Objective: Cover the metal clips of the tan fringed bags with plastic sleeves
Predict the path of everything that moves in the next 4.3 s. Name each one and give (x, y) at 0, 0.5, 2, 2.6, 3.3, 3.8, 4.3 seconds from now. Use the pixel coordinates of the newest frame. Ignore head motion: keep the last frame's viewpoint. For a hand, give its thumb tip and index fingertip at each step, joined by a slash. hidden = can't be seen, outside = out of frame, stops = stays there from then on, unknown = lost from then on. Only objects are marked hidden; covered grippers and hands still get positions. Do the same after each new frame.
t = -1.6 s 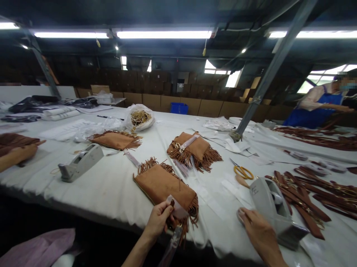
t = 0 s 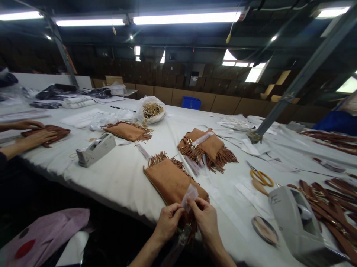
small clear plastic sleeve: (190, 197) (183, 208) (166, 235) (169, 236) (165, 237) (168, 229) (168, 227)
left hand: (184, 207)/(186, 216) (183, 214)/(179, 203) (171, 216)/(170, 233) (175, 218)/(173, 226) (170, 215)/(165, 231) (174, 221)/(166, 228) (174, 220)/(171, 226)
right hand: (189, 196)/(187, 199) (180, 211)/(179, 213) (187, 230)/(177, 217) (178, 221)/(174, 241) (175, 219)/(176, 238) (175, 222)/(173, 241) (175, 220)/(174, 240)

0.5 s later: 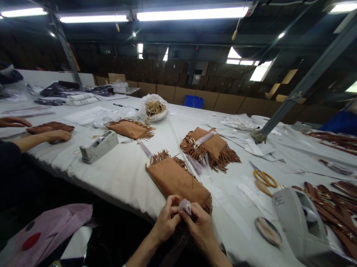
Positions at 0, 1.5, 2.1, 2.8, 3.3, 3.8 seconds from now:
small clear plastic sleeve: (185, 207) (168, 232) (171, 233) (167, 235) (170, 227) (170, 225)
left hand: (186, 213)/(182, 201) (174, 214)/(172, 231) (178, 217)/(175, 224) (173, 213)/(167, 229) (176, 219)/(168, 226) (176, 218)/(173, 224)
right hand: (182, 210)/(182, 211) (189, 228)/(180, 215) (180, 219)/(176, 239) (177, 217)/(178, 236) (178, 220)/(176, 239) (178, 218)/(176, 238)

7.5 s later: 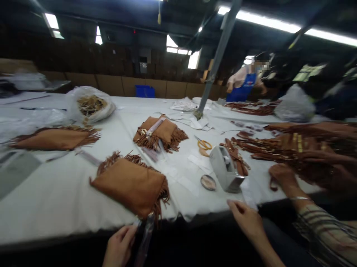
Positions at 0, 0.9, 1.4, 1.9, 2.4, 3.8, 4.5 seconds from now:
tan fringed bag: (131, 185) (126, 186) (125, 186) (127, 186) (128, 189) (126, 192) (130, 187)
small clear plastic sleeve: (137, 232) (132, 230) (131, 229) (134, 226) (133, 226) (124, 248) hidden
left hand: (139, 225)/(138, 235) (133, 225)/(138, 231) (134, 226)/(135, 222) (135, 218)/(136, 222) (132, 221)/(134, 224) (116, 255)/(119, 249) (124, 194)/(120, 185)
right hand: (228, 204)/(227, 208) (138, 217)/(144, 231) (136, 217)/(142, 230) (137, 221)/(137, 232) (148, 221)/(150, 236) (152, 203)/(149, 194) (158, 196)/(153, 193)

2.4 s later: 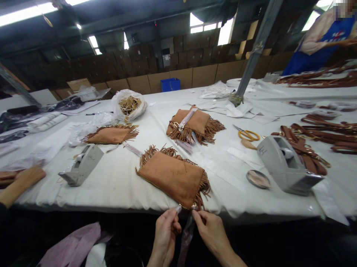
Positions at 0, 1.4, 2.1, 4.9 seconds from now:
tan fringed bag: (172, 178) (170, 180) (170, 178) (138, 130)
tan fringed bag: (194, 122) (194, 122) (194, 122) (158, 180)
small clear plastic sleeve: (177, 211) (172, 228) hidden hidden
long clear plastic strap sleeve: (187, 118) (187, 118) (187, 118) (160, 202)
left hand: (177, 207)/(178, 210) (167, 233)/(168, 228) (167, 183)/(162, 174) (158, 190)/(163, 189)
right hand: (191, 210)/(195, 224) (195, 194)/(190, 185) (200, 188)/(193, 184) (186, 185)/(183, 189)

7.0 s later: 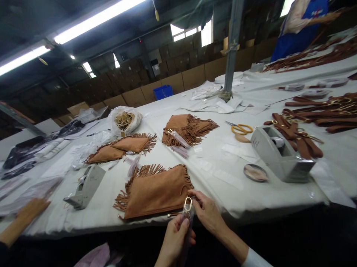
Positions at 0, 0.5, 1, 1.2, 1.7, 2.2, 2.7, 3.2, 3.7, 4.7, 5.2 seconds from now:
long clear plastic strap sleeve: (186, 230) (190, 233) (189, 237) (188, 239) (180, 240) (176, 241) (179, 226) (181, 228) (173, 246) hidden hidden
left hand: (190, 215)/(192, 219) (192, 211)/(193, 221) (192, 208)/(192, 220) (191, 209)/(192, 220) (182, 212)/(183, 213) (178, 219)/(182, 227) (178, 223)/(182, 217) (176, 233)/(179, 218) (161, 229)/(166, 228) unknown
right hand: (193, 198)/(187, 191) (195, 198)/(188, 190) (197, 205)/(188, 188) (191, 202)/(188, 191) (186, 209)/(192, 223) (178, 212)/(183, 224) (179, 213)/(181, 225) (178, 210)/(180, 223) (181, 206)/(183, 218) (315, 153)/(310, 161) (318, 156)/(316, 159)

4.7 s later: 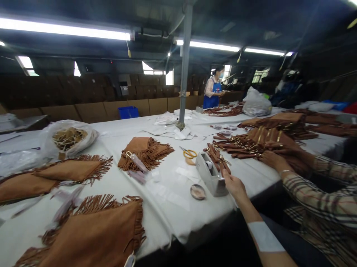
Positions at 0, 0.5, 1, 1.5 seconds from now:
right hand: (224, 171)/(223, 177) (225, 173)/(225, 175) (224, 203)/(225, 209) (125, 262)/outside

